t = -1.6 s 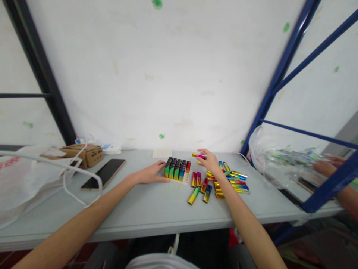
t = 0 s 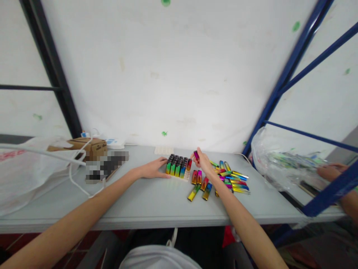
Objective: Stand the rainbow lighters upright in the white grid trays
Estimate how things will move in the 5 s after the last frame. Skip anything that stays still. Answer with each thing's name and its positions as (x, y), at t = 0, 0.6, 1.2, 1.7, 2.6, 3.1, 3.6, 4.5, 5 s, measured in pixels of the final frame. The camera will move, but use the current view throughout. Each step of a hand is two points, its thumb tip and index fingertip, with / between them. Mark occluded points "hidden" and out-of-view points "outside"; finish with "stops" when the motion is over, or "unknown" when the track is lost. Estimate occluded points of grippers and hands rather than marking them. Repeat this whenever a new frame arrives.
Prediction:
pink-gold lighter: (195, 161) (189, 164) stops
pink-gold lighter: (199, 177) (199, 177) (199, 177) (199, 177) (199, 177) (200, 162) (200, 155) (202, 156) (193, 161)

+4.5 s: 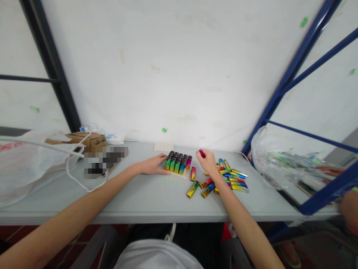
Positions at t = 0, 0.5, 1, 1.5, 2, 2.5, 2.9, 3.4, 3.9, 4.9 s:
pink-gold lighter: (202, 154) (193, 158) (188, 164) (188, 166) (188, 166) (188, 166) (188, 166) (188, 166) (188, 166) hidden
red-gold lighter: hidden hidden hidden hidden (202, 160) (200, 149) (203, 154) (202, 155) (201, 156) (188, 167)
right hand: (197, 152)/(201, 159) (191, 155)/(191, 157) (188, 159)/(188, 160) (194, 153)/(193, 153) (204, 160)/(203, 158) (200, 148)/(198, 149) (203, 145)/(200, 152) (202, 147)/(203, 157) (200, 148)/(201, 159) (189, 163)/(190, 162)

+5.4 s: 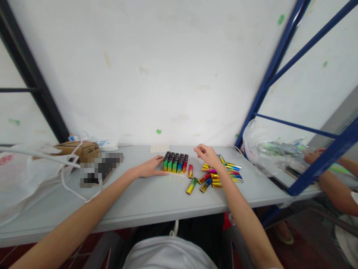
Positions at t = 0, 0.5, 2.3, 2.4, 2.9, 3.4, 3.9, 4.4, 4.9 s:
white grid tray filled with lighters: (176, 166) (176, 166) (176, 166) (176, 166) (176, 166) (175, 166) (175, 165) (169, 166) (166, 166)
white grid tray: (159, 149) (159, 149) (159, 149) (159, 149) (159, 149) (159, 149) (159, 149) (160, 147) (168, 148)
blue-gold lighter: hidden hidden hidden (197, 151) (190, 154) (184, 167) (183, 166) (178, 168) (176, 168)
left hand: (168, 174)/(169, 161) (168, 173)/(169, 161) (168, 174)/(170, 160) (168, 174)/(169, 160) (167, 174)/(170, 160) (168, 174)/(170, 159) (169, 175)/(169, 159) (163, 177)/(161, 162) (161, 175)/(161, 164)
right hand: (195, 149)/(195, 153) (221, 152)/(220, 145) unknown

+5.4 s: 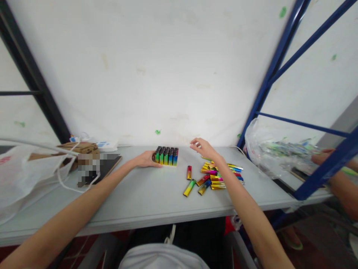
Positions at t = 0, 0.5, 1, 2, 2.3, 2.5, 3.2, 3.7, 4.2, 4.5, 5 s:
white grid tray filled with lighters: (166, 158) (177, 150) stops
white grid tray: (182, 142) (187, 140) (168, 168) (179, 170) stops
blue-gold lighter: (175, 160) (185, 151) stops
red-gold lighter: (189, 173) (189, 173) (189, 173) (187, 150) (189, 152) (187, 154) (171, 160) stops
green-gold lighter: (208, 158) (208, 158) (208, 158) (208, 158) (208, 158) (208, 158) (208, 158) (204, 156) (201, 143) (194, 146) (187, 150)
left hand: (163, 167)/(163, 157) (176, 157)/(173, 150) (159, 166)/(159, 159) (171, 178)/(172, 164) (171, 178)/(169, 165) stops
right hand: (191, 146)/(191, 145) (196, 147)/(195, 144) (178, 167)/(178, 161) (185, 144)/(187, 155) (183, 152)/(188, 158) (181, 151)/(186, 158) (168, 161)/(172, 163) (200, 150)/(200, 149) (200, 142)/(199, 143) (190, 142)/(192, 147) (186, 141)/(186, 153)

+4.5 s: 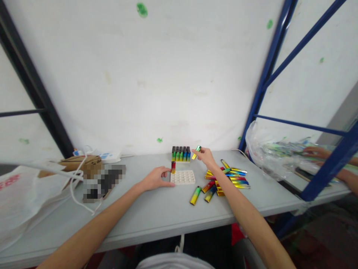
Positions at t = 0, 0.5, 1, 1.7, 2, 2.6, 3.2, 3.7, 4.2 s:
green-gold lighter: (196, 152) (189, 157) (185, 161) (175, 168) (174, 171) (173, 167) stops
gold lighter: hidden hidden hidden hidden hidden hidden (217, 163) (218, 157) (204, 157)
right hand: (192, 149)/(195, 154) (188, 147)/(189, 160) (184, 152)/(179, 162) (173, 166)/(177, 168) (168, 170)/(176, 170) (221, 161)/(223, 157) (212, 164)/(211, 161) (215, 152)/(214, 153) (199, 153)/(203, 164)

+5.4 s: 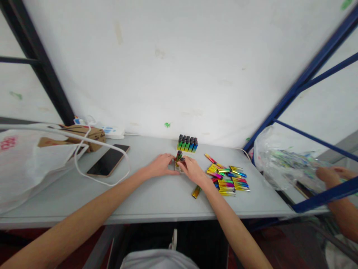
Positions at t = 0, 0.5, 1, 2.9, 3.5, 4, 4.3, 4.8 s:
red-gold lighter: (210, 159) (210, 159) (211, 158) (196, 153) (180, 163) stops
right hand: (179, 163)/(180, 163) (181, 164)/(187, 164) (210, 158)/(212, 160) (198, 147)/(191, 157) (181, 161)/(182, 162) (178, 163)/(181, 164) (192, 158)/(193, 163) (222, 170)/(219, 168)

